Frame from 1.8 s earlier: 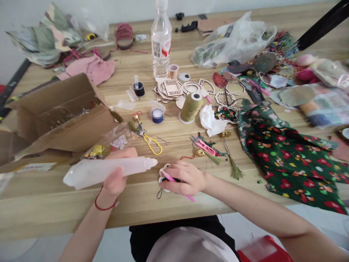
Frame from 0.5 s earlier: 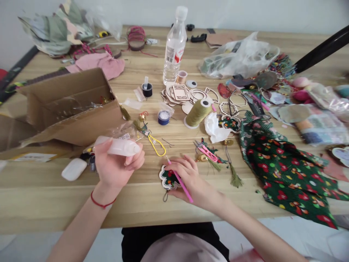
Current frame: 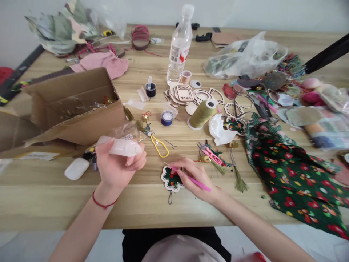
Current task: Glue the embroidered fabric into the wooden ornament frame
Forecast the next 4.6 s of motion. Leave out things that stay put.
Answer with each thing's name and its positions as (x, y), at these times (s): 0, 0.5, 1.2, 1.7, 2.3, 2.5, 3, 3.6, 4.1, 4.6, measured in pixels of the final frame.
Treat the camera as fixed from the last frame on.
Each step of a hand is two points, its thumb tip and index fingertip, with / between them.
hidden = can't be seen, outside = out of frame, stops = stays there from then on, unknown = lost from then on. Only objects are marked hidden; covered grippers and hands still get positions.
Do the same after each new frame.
translucent white glue bottle: (120, 147) (121, 146) (123, 147) (123, 145) (123, 143) stops
pink craft pen: (191, 179) (192, 177) (191, 178) (192, 171) (168, 129) stops
left hand: (121, 140)/(128, 160) (122, 139)/(130, 159) (124, 137)/(129, 161) (123, 135)/(126, 160) (117, 128)/(124, 156) (118, 128)/(125, 156) (120, 131)/(126, 157) (122, 132)/(127, 157) (121, 130)/(127, 157) (120, 128)/(126, 156)
right hand: (178, 171)/(169, 168) (175, 170)/(181, 176) (173, 171)/(178, 177) (176, 166)/(176, 164) (160, 136)/(159, 138) (160, 138)/(159, 140) stops

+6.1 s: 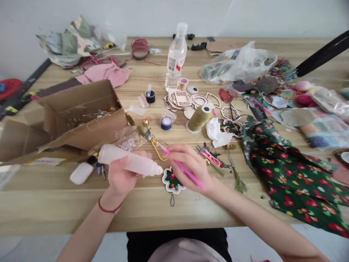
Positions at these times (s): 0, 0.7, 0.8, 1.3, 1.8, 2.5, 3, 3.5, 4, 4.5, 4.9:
translucent white glue bottle: (129, 161) (137, 163) (137, 163) (138, 163) (139, 163) (140, 165) (134, 155) (136, 155) stops
pink craft pen: (184, 169) (173, 188) (171, 190) (175, 198) (176, 199) (179, 200) (198, 173) (186, 164) (185, 167) stops
left hand: (131, 155)/(140, 173) (138, 158)/(149, 178) (137, 160)/(149, 179) (138, 159)/(147, 178) (140, 160)/(149, 180) (141, 161)/(148, 184) (132, 148)/(138, 170) (135, 147)/(139, 169) stops
right hand: (173, 161)/(163, 158) (166, 194)/(159, 196) (165, 195)/(160, 197) (165, 200)/(160, 200) (166, 202)/(161, 201) (169, 201)/(164, 202) (197, 180)/(176, 165) (170, 165)/(181, 172) (167, 169)/(179, 175) stops

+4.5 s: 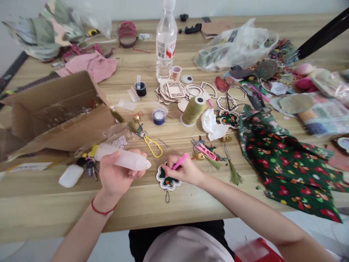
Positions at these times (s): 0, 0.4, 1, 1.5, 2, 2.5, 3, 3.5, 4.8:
translucent white glue bottle: (124, 158) (123, 158) (123, 158) (123, 159) (122, 158) (117, 154) (116, 152) (115, 152) (113, 152)
pink craft pen: (178, 163) (178, 164) (177, 164) (179, 162) (181, 159) (172, 171) (168, 181) (182, 163) (161, 128)
left hand: (121, 150)/(129, 171) (120, 150)/(127, 172) (121, 150)/(128, 172) (121, 151)/(127, 172) (121, 149)/(128, 172) (117, 146)/(125, 167) (114, 144)/(121, 167) (113, 143)/(118, 167) (111, 144)/(118, 168)
right hand: (161, 167)/(173, 172) (162, 167)/(173, 172) (161, 169)/(173, 173) (161, 166)/(172, 171) (165, 158)/(174, 165) (156, 178)/(161, 167) (159, 183)/(159, 180) (167, 156)/(163, 154) (153, 139)/(156, 145)

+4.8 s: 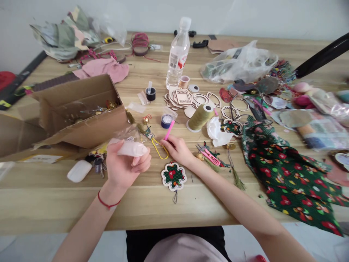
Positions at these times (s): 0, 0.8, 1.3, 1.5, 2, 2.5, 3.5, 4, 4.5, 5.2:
translucent white glue bottle: (130, 148) (132, 149) (135, 152) (134, 153) (137, 161) (136, 162) (136, 161) (135, 161) (133, 163) (131, 160)
pink craft pen: (169, 131) (164, 135) (185, 174) (184, 179) (186, 194) (185, 196) (184, 200) stops
left hand: (129, 141)/(132, 164) (132, 141)/(135, 164) (136, 144)/(139, 163) (138, 147)/(140, 166) (144, 157)/(151, 177) (145, 157)/(149, 179) (142, 154)/(143, 177) (141, 153)/(144, 176) (140, 158)/(141, 178) (140, 161)/(147, 178)
right hand: (161, 140)/(163, 146) (160, 143)/(161, 148) (171, 165)/(164, 159) (173, 172)/(164, 167) (174, 191)/(165, 191) (172, 193)/(165, 193) (171, 197)/(166, 197) stops

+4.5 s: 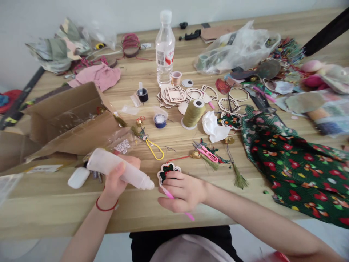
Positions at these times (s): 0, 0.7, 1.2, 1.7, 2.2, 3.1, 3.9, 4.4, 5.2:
translucent white glue bottle: (120, 169) (116, 167) (117, 167) (118, 168) (118, 170) (127, 165) (119, 159) (120, 162) (127, 165)
left hand: (124, 163)/(131, 182) (123, 167)/(136, 182) (124, 168)/(135, 181) (124, 170)/(138, 182) (122, 172)/(137, 184) (143, 157)/(137, 170) (127, 152)/(129, 171) (122, 157)/(135, 178) (129, 160)/(139, 181)
right hand: (163, 201)/(159, 201) (162, 200)/(159, 200) (162, 198)/(159, 198) (161, 198)/(158, 197) (161, 198)/(157, 197) (162, 198)/(158, 197) (163, 198)/(158, 196) (163, 196)/(158, 195) (161, 196)/(156, 194)

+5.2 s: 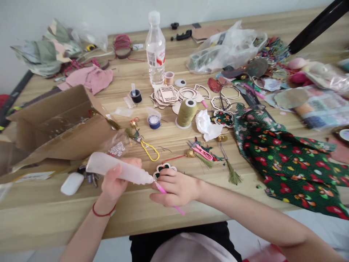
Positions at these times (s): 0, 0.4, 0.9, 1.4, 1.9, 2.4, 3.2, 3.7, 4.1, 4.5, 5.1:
translucent white glue bottle: (119, 169) (120, 169) (121, 170) (119, 170) (112, 164) (105, 157) (108, 157) stops
pink craft pen: (170, 198) (170, 198) (170, 200) (169, 200) (178, 178) (179, 171) (175, 172) (173, 172) (175, 171) (171, 160) (153, 129)
left hand: (121, 163)/(134, 185) (122, 164)/(134, 185) (125, 166)/(133, 186) (123, 166)/(133, 183) (108, 158)/(120, 179) (105, 148)/(107, 169) (108, 149)/(110, 169) (110, 149)/(111, 169) (109, 149)/(111, 168) (107, 143)/(110, 165) (104, 142)/(108, 167)
right hand: (157, 197)/(152, 196) (156, 196)/(152, 196) (156, 197)/(151, 198) (156, 197)/(152, 199) (166, 179)/(158, 173) (164, 163)/(170, 173) (161, 166)/(167, 174) (160, 166)/(166, 174) (162, 164)/(167, 173) (159, 156)/(156, 156) (145, 137)/(145, 138)

